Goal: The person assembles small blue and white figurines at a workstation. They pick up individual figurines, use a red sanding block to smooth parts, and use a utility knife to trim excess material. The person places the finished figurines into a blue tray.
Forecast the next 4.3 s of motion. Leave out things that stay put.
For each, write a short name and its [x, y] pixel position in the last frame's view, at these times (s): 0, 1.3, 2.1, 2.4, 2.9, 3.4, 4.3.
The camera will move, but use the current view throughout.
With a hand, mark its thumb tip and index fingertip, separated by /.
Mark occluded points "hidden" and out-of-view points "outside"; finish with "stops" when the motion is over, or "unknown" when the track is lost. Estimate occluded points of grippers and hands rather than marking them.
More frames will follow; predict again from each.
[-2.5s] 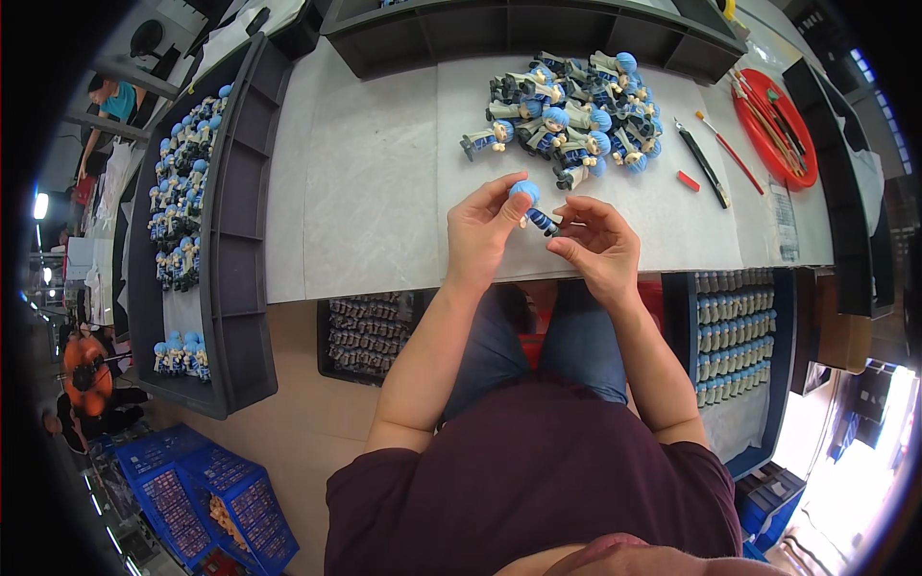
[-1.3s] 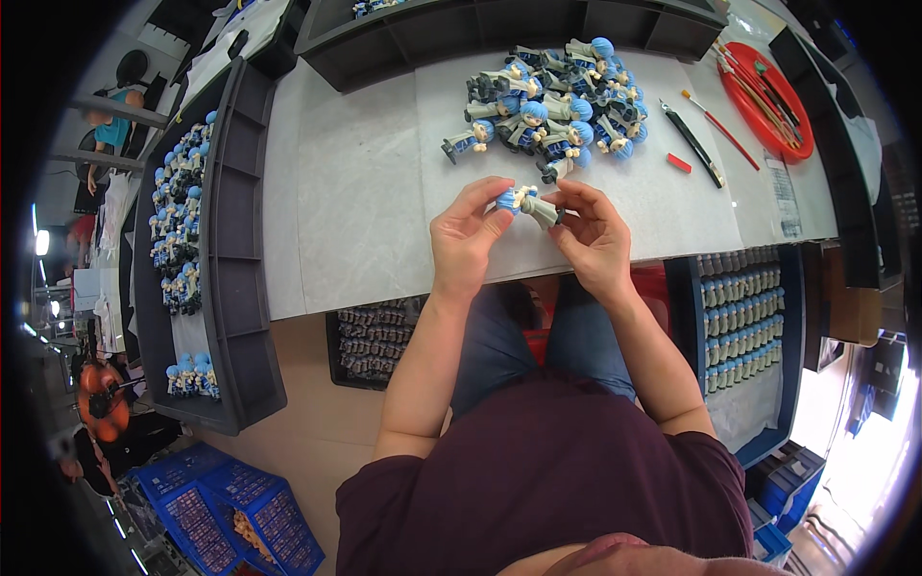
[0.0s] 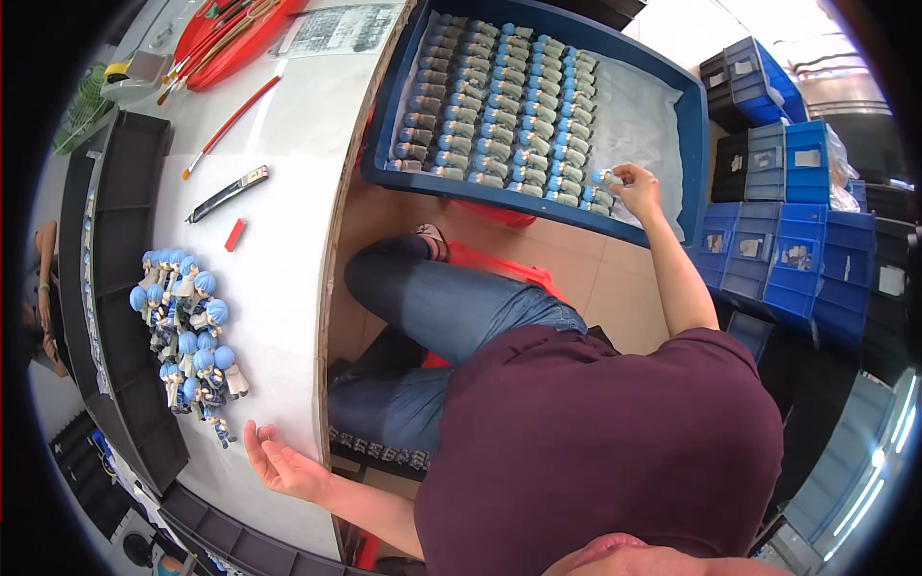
blue-haired figurine: [219, 425] [250, 398] [260, 396] [267, 410] stops
left hand: [263, 442]/[247, 427] [249, 424]/[222, 410] [246, 423]/[231, 404] [249, 439]/[241, 413] [250, 440]/[243, 419] stops
right hand: [613, 186]/[616, 172] [282, 394]/[257, 382] [273, 391]/[267, 385] [274, 413]/[266, 408] [278, 419]/[264, 408] [290, 424]/[261, 405] [291, 430]/[261, 405]

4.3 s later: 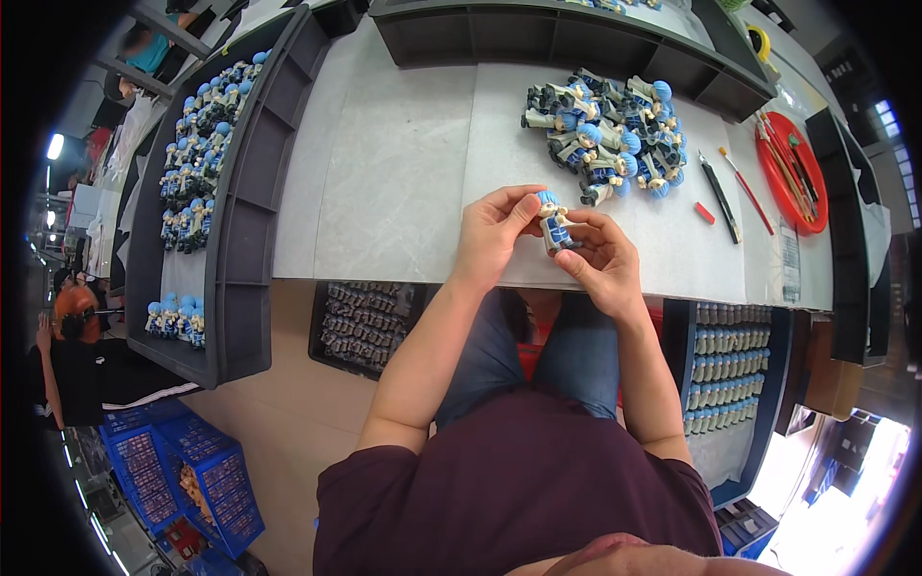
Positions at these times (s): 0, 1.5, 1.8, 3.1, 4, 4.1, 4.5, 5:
blue-haired figurine: [553, 222] [561, 218] [567, 232] [586, 242] stops
red sanding block: [705, 213] [705, 213] hidden [626, 233] [606, 237] hidden hidden hidden
left hand: [534, 198]/[545, 190] [549, 233]/[544, 199] [561, 245]/[560, 212] [578, 266]/[581, 237] [584, 270]/[585, 243] stops
right hand: [557, 255]/[566, 214] [579, 241]/[600, 204] [687, 214]/[702, 202] [637, 228]/[636, 210] [606, 224]/[601, 196] stops

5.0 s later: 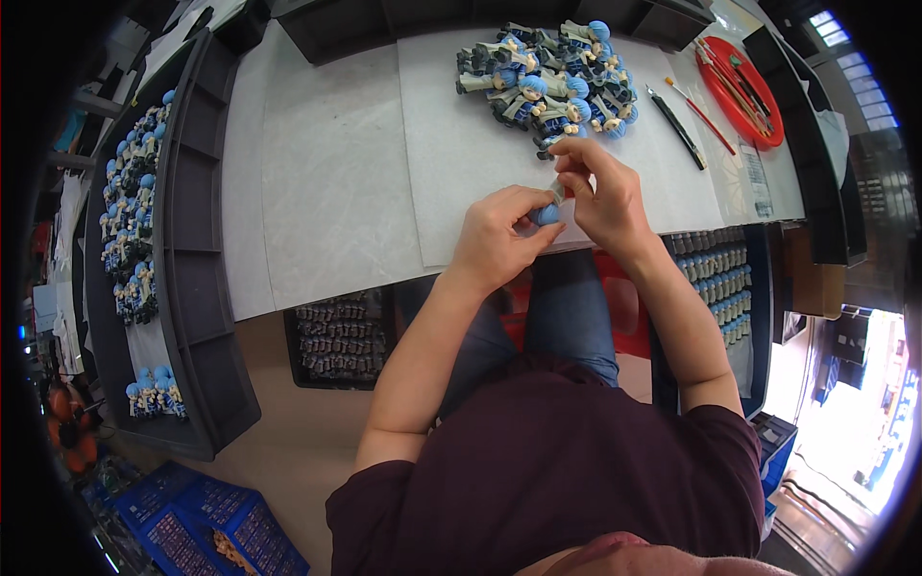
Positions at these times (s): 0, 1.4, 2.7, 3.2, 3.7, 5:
blue-haired figurine: [550, 204] [556, 203] [728, 289] [686, 377] hidden hidden
blue-haired figurine: [520, 96] [520, 96] [520, 96] [520, 96] [520, 96] [509, 190]
red sanding block: hidden [578, 182] [648, 143] stops
left hand: [558, 228]/[552, 202] [557, 230]/[552, 203] [494, 202]/[497, 165] [482, 198]/[487, 165] [525, 174]/[532, 152] [483, 169]/[494, 149]
right hand: [566, 176]/[553, 153] [583, 164]/[578, 140] [719, 299]/[733, 284] [684, 380]/[692, 375] [723, 340]/[733, 334] [534, 216]/[522, 180]

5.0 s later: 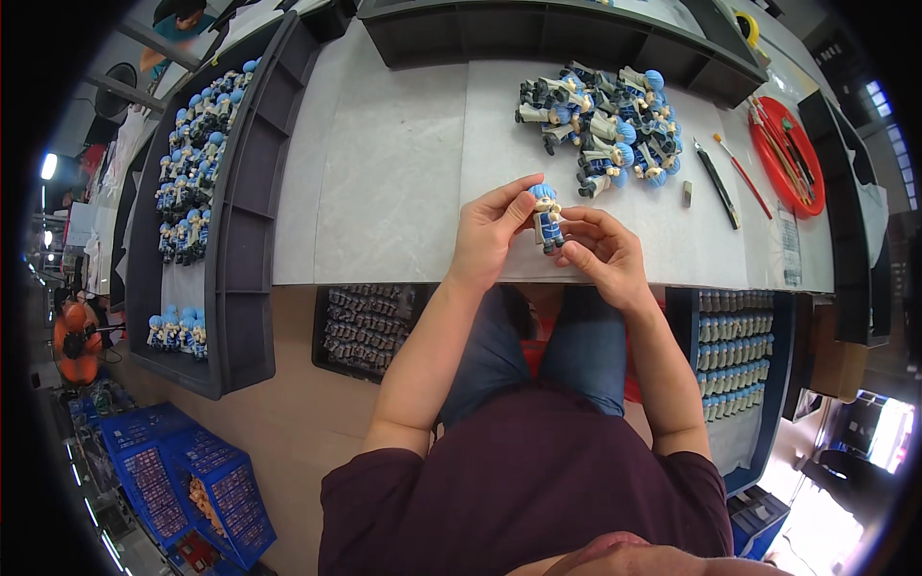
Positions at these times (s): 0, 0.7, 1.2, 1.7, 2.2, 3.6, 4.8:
left hand: [527, 194]/[541, 178] [534, 204]/[542, 181] [531, 209]/[543, 175] [538, 216]/[540, 180] [528, 231]/[529, 188] [585, 160]/[597, 141] [531, 182]/[536, 168]
right hand: [566, 245]/[562, 210] [558, 249]/[579, 200] [565, 241]/[577, 201] [562, 248]/[574, 212] [574, 244]/[587, 218] [750, 362]/[762, 354] [556, 219]/[556, 178]

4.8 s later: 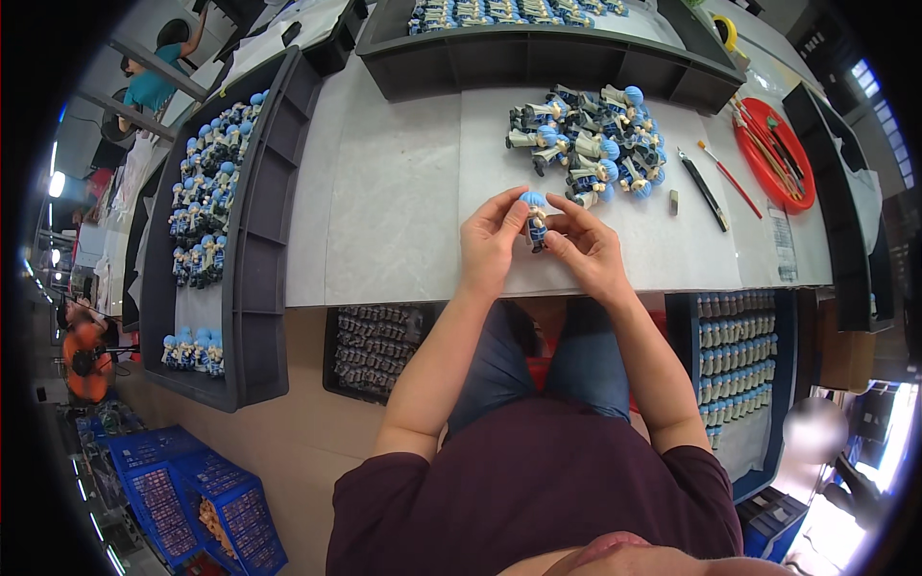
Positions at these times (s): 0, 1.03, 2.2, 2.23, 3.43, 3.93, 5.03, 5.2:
blue-haired figurine: [536, 220] [534, 220] [536, 220] [535, 220] [562, 229] [555, 227] [557, 240] [557, 242]
black utility knife: [705, 190] [705, 190] [705, 190] [705, 190] [701, 183] [640, 230] [613, 256] [614, 257]
left hand: [523, 204]/[528, 190] [505, 200]/[520, 190] [514, 200]/[520, 189] [514, 200]/[519, 189] [546, 234]/[549, 211] [545, 232]/[545, 210] [561, 238]/[566, 225] [562, 242]/[566, 229]
right hand: [548, 236]/[547, 198] [553, 235]/[552, 199] [540, 250]/[554, 197] [540, 249]/[554, 197] [693, 176]/[704, 158] [633, 221]/[636, 208] [576, 244]/[600, 251] [574, 247]/[600, 253]

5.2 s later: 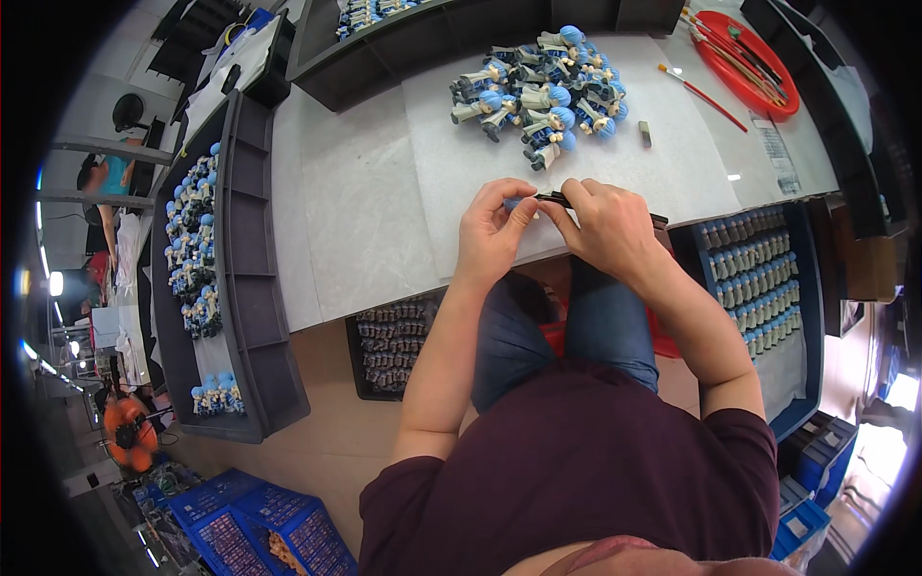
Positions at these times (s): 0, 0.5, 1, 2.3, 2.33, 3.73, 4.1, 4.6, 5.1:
left hand: [532, 203]/[534, 189] [528, 197]/[532, 193] [518, 196]/[518, 176] unknown

